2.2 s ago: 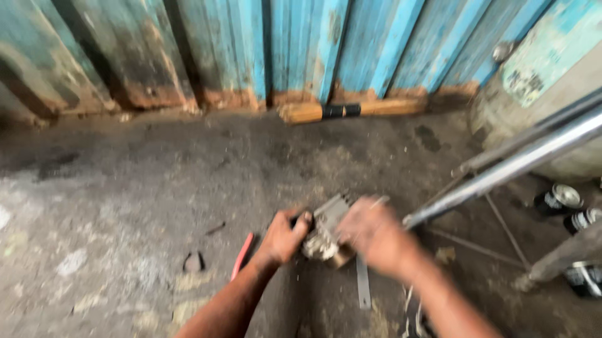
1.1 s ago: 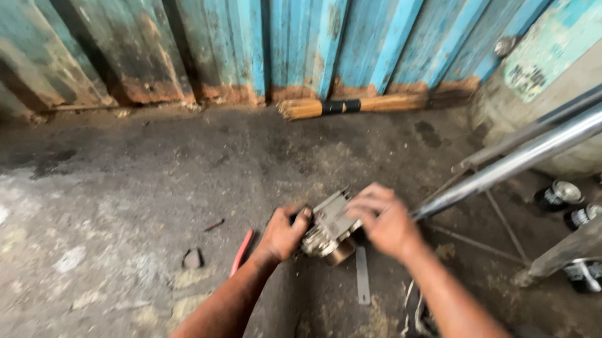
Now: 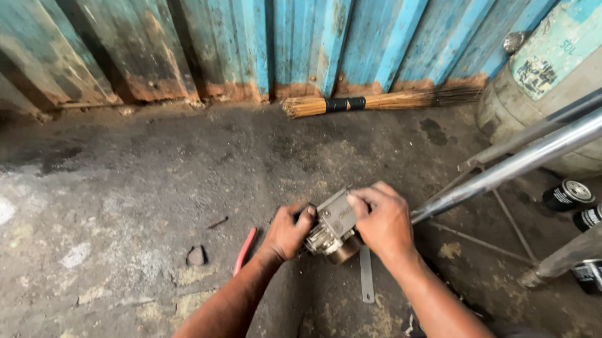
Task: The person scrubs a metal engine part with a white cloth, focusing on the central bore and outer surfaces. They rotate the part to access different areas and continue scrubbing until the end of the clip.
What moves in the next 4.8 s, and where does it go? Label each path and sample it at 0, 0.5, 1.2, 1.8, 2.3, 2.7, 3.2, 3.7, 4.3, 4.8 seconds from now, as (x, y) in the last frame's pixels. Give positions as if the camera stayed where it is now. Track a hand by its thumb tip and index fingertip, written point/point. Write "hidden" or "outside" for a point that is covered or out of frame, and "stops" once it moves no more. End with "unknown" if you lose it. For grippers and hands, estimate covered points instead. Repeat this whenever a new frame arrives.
finned metal engine part: (335, 226) (336, 226) (330, 224) (334, 224) (332, 225) (335, 222) (334, 222) (337, 213) (328, 220) (343, 214)
black cloth with white stripes: (416, 325) (416, 325) (416, 325) (416, 325) (416, 325) (427, 310) (336, 190) (324, 223) (329, 203) (337, 230)
small thin metal scraper: (363, 200) (364, 199) (346, 204) (361, 195) (366, 211) hidden hidden hidden hidden hidden
left hand: (312, 211)/(311, 220) (313, 210)/(312, 218) (312, 210)/(313, 217) (312, 210)/(312, 218) (311, 210)/(309, 217) (313, 206)/(313, 214) (314, 211)/(313, 211) stops
right hand: (354, 197)/(354, 195) (353, 194)/(354, 192) (343, 205)/(335, 202) (352, 194)/(350, 190) (357, 209)/(362, 205) (410, 295)/(404, 280) (343, 184)/(361, 165) (325, 235)/(329, 210) (323, 199)/(345, 174) (317, 231)/(318, 203)

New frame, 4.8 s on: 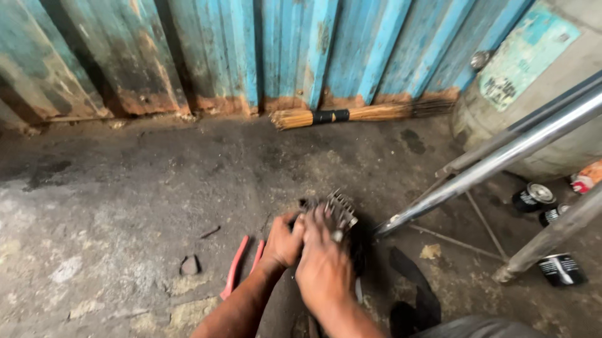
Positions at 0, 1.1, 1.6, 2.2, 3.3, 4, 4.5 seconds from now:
finned metal engine part: (333, 221) (328, 230) (328, 228) (326, 228) (325, 230) (325, 228) (328, 220)
black cloth with white stripes: (329, 230) (389, 306) stops
small thin metal scraper: hidden (363, 222) (358, 225) (355, 227) (358, 221) (345, 224) hidden
right hand: (310, 236)/(310, 210) (369, 226)/(366, 216) (347, 228)/(344, 220) (342, 227)/(342, 221) (346, 223)/(350, 221) (320, 248)/(314, 243) (352, 272)/(377, 273)

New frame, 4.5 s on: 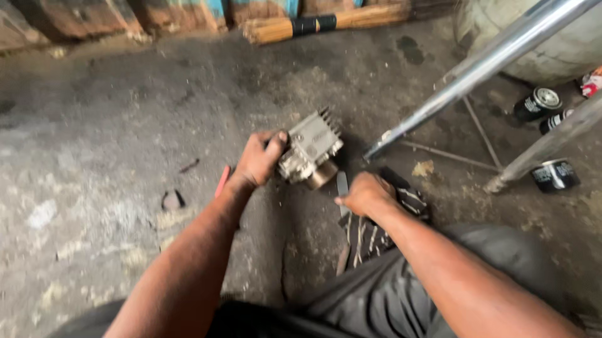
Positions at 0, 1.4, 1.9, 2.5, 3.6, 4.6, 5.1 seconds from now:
flat steel blade with rounded end: (342, 192) (324, 140) (318, 140) (320, 139) (318, 146) (335, 144) (336, 144)
right hand: (339, 200)/(364, 200) (318, 148)/(319, 139) (314, 149)/(315, 140) (316, 145)/(316, 136) (312, 149)/(311, 141) (326, 157)/(329, 145) (325, 166)/(330, 153)

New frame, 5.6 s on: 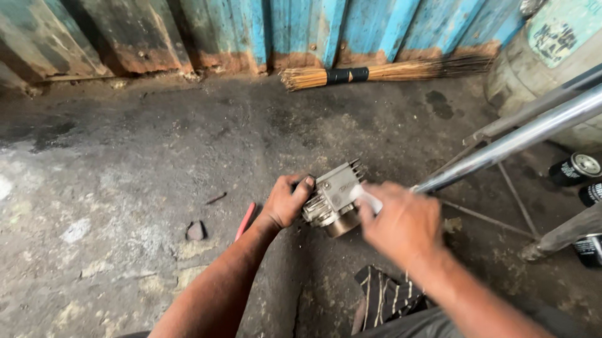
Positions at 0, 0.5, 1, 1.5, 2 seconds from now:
flat steel blade with rounded end: (368, 198) (359, 206) (367, 210) stops
right hand: (354, 214)/(359, 201) (354, 209)/(357, 196) (367, 205)/(367, 197) (361, 209)/(361, 196) (360, 213)/(359, 201)

